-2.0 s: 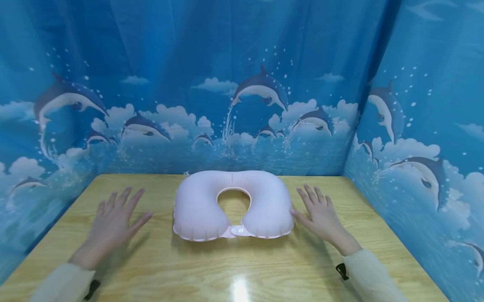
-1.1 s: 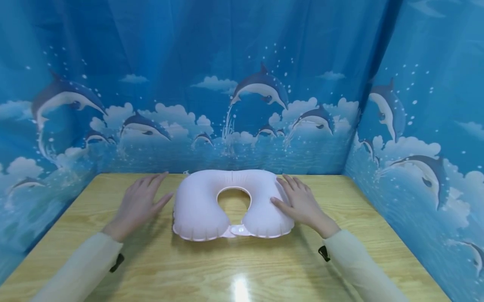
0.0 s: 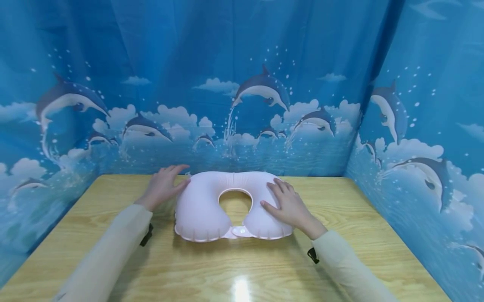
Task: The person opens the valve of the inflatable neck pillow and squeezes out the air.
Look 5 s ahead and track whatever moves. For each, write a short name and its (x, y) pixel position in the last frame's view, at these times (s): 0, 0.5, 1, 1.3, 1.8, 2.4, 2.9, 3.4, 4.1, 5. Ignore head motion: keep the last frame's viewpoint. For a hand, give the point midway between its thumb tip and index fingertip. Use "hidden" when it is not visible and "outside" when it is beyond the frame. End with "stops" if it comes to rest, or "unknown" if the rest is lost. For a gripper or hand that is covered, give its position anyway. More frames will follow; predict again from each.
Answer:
left hand: (189, 173) (191, 174) (190, 175) (189, 176) (189, 176) (187, 176) (189, 177) (191, 180) (192, 188) (193, 191)
right hand: (264, 193) (264, 194) (264, 194) (264, 194) (264, 194) (264, 194) (264, 196) (260, 194) (234, 182) (205, 184)

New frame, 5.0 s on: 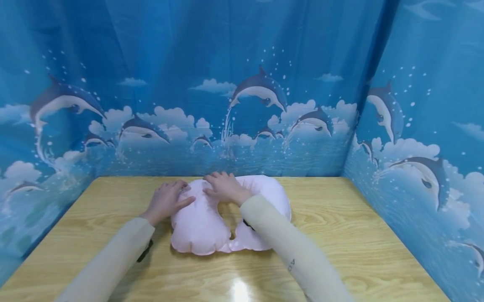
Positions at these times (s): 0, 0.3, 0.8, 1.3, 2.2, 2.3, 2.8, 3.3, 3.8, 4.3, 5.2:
left hand: (191, 192) (191, 194) (191, 195) (192, 197) (193, 201) (192, 201) (194, 203) (194, 205) (194, 206) (194, 206) (194, 202)
right hand: (202, 185) (200, 188) (199, 191) (199, 194) (200, 198) (200, 198) (201, 198) (208, 190) (227, 184) (247, 192) (251, 200)

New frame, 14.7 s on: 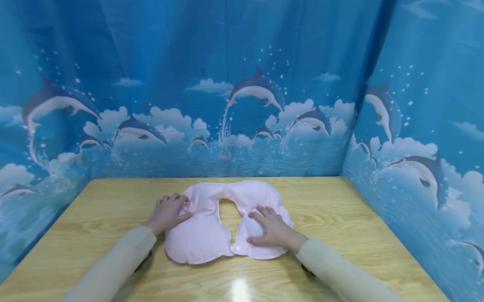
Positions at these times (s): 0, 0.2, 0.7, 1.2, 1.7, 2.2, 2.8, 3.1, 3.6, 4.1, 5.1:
right hand: (247, 228) (247, 228) (247, 228) (251, 239) (250, 231) (251, 229) (258, 225) (257, 229) (252, 232) (247, 230) (247, 235)

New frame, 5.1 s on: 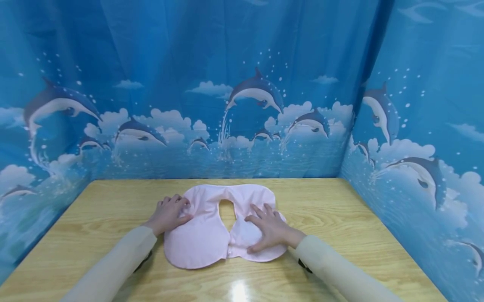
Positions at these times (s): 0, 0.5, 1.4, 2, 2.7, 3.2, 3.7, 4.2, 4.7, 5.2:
right hand: (246, 236) (244, 234) (242, 234) (243, 236) (245, 234) (246, 235) (245, 235) (235, 234) (225, 231) (221, 233)

